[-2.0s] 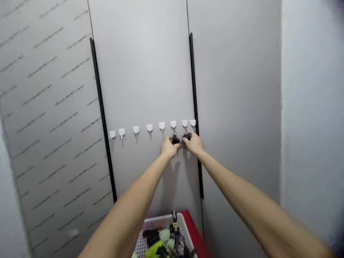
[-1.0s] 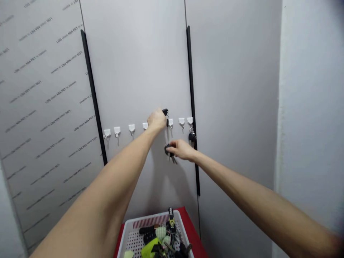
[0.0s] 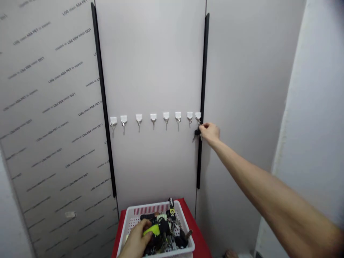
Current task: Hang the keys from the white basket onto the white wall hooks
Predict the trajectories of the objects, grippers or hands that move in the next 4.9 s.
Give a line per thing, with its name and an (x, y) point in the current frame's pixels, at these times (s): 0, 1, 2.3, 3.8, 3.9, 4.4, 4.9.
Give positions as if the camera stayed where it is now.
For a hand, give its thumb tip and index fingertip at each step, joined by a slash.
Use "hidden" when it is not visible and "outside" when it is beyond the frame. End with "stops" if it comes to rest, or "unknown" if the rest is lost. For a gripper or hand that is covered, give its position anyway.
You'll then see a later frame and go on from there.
lanyard keychain with neon yellow charm: (155, 229) (155, 229) (153, 229) (143, 215) (144, 214) (152, 218) (141, 222)
left hand: (150, 234)/(152, 227) (143, 189)/(144, 202) (152, 238)/(152, 225) (136, 218)/(138, 213) (137, 218)/(139, 214) (157, 227)/(157, 212) (143, 203)/(142, 201)
right hand: (200, 127)/(199, 127) (164, 178)/(167, 190) (159, 229)/(156, 215) (164, 207)/(161, 208) (164, 207)/(161, 208) (159, 208)/(157, 210) (151, 224)/(147, 223)

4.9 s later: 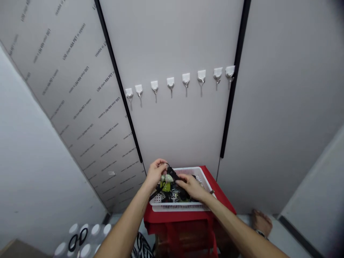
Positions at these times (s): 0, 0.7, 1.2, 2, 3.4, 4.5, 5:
lanyard keychain with neon yellow charm: (167, 181) (159, 163) (127, 145) (127, 131) (136, 135) stops
black fob with leather strap: hidden hidden hidden hidden (172, 176) (178, 175) (167, 154)
left hand: (168, 165)/(167, 164) (159, 144)/(160, 144) (138, 126)/(138, 130) (133, 113)/(134, 115) (171, 179)/(170, 177) (179, 192)/(187, 187) (166, 154)/(170, 155)
right hand: (176, 181)/(172, 181) (155, 134)/(156, 134) (130, 118)/(134, 119) (127, 104)/(131, 104) (187, 174)/(182, 172) (177, 169)/(176, 165) (165, 141)/(165, 138)

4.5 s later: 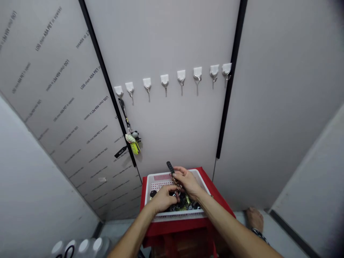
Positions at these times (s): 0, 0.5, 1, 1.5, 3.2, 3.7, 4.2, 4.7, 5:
black fob with leather strap: (175, 181) (162, 159) (138, 122) (140, 123) hidden (137, 122) stops
bunch of black keys with a silver key: hidden hidden hidden hidden (188, 186) (187, 182) (176, 182) (173, 177) (173, 178)
left hand: (177, 201)/(184, 194) (161, 159)/(166, 160) (135, 116)/(140, 119) (141, 132)/(143, 129) (198, 195)/(188, 189) (194, 191)/(189, 188) (177, 177)/(175, 182) (167, 185)/(166, 179) (177, 186)/(176, 181)
right hand: (174, 175)/(173, 169) (160, 145)/(160, 141) (125, 98)/(129, 98) (133, 110)/(136, 111) (190, 184)/(184, 180) (193, 176)/(189, 171) (178, 183)/(174, 183) (177, 172)/(176, 172) (178, 173)/(177, 172)

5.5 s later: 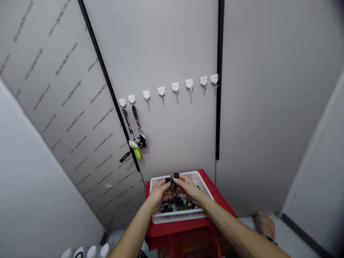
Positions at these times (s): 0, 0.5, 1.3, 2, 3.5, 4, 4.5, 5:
bunch of black keys with a silver key: (173, 180) (171, 182) (171, 181) (166, 171) (150, 112) stops
bunch of black keys on large rings: hidden hidden hidden hidden hidden hidden (176, 190) (171, 196)
left hand: (172, 183)/(174, 182) (171, 188)/(170, 181) (168, 181)/(166, 178) (160, 170)/(157, 166) (161, 155)/(159, 146) (191, 204)/(191, 196) (173, 194)/(177, 184) (170, 196)/(171, 192)
right hand: (174, 180)/(170, 178) (174, 182)/(173, 179) (172, 180)/(171, 177) (170, 168)/(166, 166) (172, 145)/(168, 142) (195, 195)/(191, 192) (189, 187)/(188, 188) (179, 207)/(177, 200)

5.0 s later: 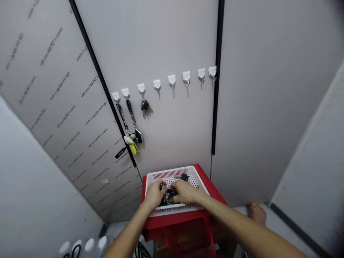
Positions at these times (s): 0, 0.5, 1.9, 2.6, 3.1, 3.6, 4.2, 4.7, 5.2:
bunch of black keys on large rings: (167, 191) (168, 183) (160, 100) (160, 104) stops
key bunch with olive oval tag: (173, 199) (173, 199) (173, 199) (174, 194) (174, 196) (169, 194) (173, 194) (173, 173) (179, 187)
left hand: (166, 190)/(167, 186) (166, 180)/(166, 174) (159, 104)/(158, 98) (171, 198)/(172, 187) (169, 188)/(171, 187) (168, 186)/(167, 184) (166, 185)/(168, 182) (170, 156)/(169, 151) (168, 201)/(171, 198)
right hand: (174, 201)/(173, 194) (175, 187)/(167, 181) (159, 91)/(158, 93) (179, 195)/(174, 188) (182, 187)/(179, 180) (171, 190)/(163, 183) (171, 184)/(168, 184) (170, 157)/(170, 161) (174, 171)/(176, 175)

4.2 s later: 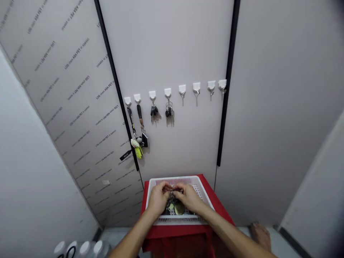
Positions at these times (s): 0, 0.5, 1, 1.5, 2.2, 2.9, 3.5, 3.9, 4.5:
key bunch with olive oval tag: (176, 203) (179, 180) (184, 196) (184, 173) (183, 119) (181, 103) (184, 114) stops
left hand: (169, 192)/(172, 189) (176, 163)/(175, 158) (170, 209)/(173, 207) (176, 171)/(171, 156) (181, 121)/(180, 117) (181, 110)/(179, 105) (182, 187)/(183, 179) (187, 204)/(188, 192) (184, 207)/(190, 201)
right hand: (175, 192)/(171, 191) (176, 164)/(176, 168) (179, 178)/(180, 183) (183, 157)/(184, 162) (184, 103)/(184, 105) (185, 90)/(184, 93) (191, 156)/(186, 154) (190, 197)/(185, 194) (187, 193)/(183, 190)

